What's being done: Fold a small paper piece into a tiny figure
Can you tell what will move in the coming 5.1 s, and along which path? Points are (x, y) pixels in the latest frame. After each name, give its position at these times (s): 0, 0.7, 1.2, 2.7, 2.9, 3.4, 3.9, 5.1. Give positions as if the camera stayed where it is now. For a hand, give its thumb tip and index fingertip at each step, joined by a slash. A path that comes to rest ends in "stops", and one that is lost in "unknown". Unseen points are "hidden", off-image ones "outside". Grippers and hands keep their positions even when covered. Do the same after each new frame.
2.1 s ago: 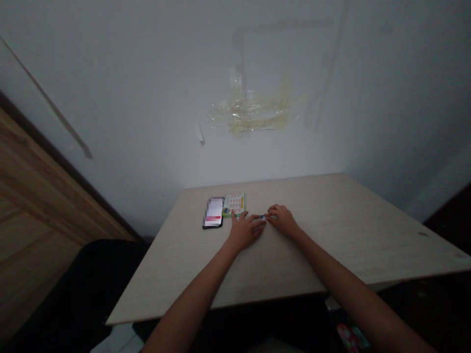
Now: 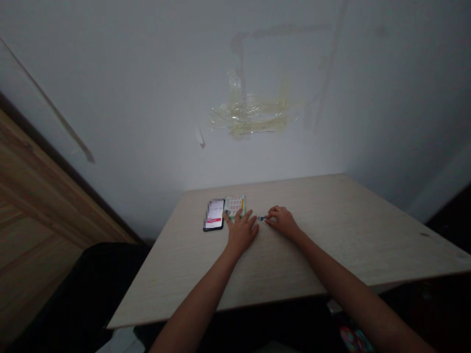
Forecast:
left hand: (258, 226)/(259, 218) (261, 228)/(263, 220) (262, 230)/(266, 223) (262, 231)/(265, 221) (260, 229)/(262, 220) (259, 229)/(262, 225) (260, 226)/(263, 219) (263, 217)/(263, 217)

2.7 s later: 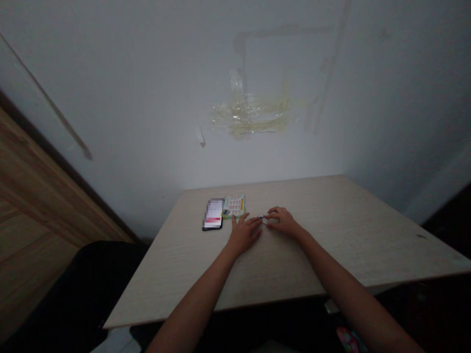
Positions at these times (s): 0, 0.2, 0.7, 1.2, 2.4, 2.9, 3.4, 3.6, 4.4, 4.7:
left hand: (261, 231)/(264, 221) (259, 229)/(261, 220) (258, 229)/(261, 225) (259, 227)/(262, 219) (262, 218)/(262, 217) (263, 218)/(262, 216) (262, 218)/(262, 216) (262, 218)/(262, 215) (258, 221)/(261, 218) (256, 223)/(260, 221)

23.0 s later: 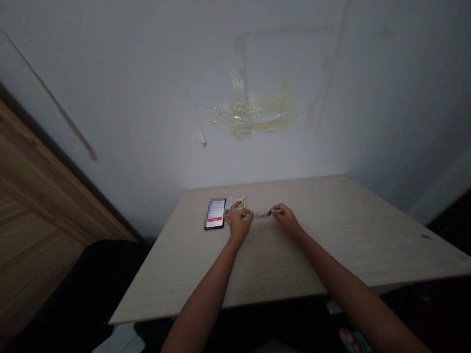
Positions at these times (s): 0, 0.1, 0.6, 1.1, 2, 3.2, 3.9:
left hand: (251, 213)/(251, 214) (250, 213)/(251, 213) (255, 217)/(254, 217) (259, 222)/(258, 220) (258, 221)/(255, 219) stops
right hand: (272, 211)/(271, 212) (272, 210)/(272, 211) (272, 212)/(272, 214) (272, 215)/(268, 214) (267, 219)/(271, 218) (267, 221)/(268, 221) (265, 225)/(263, 226)

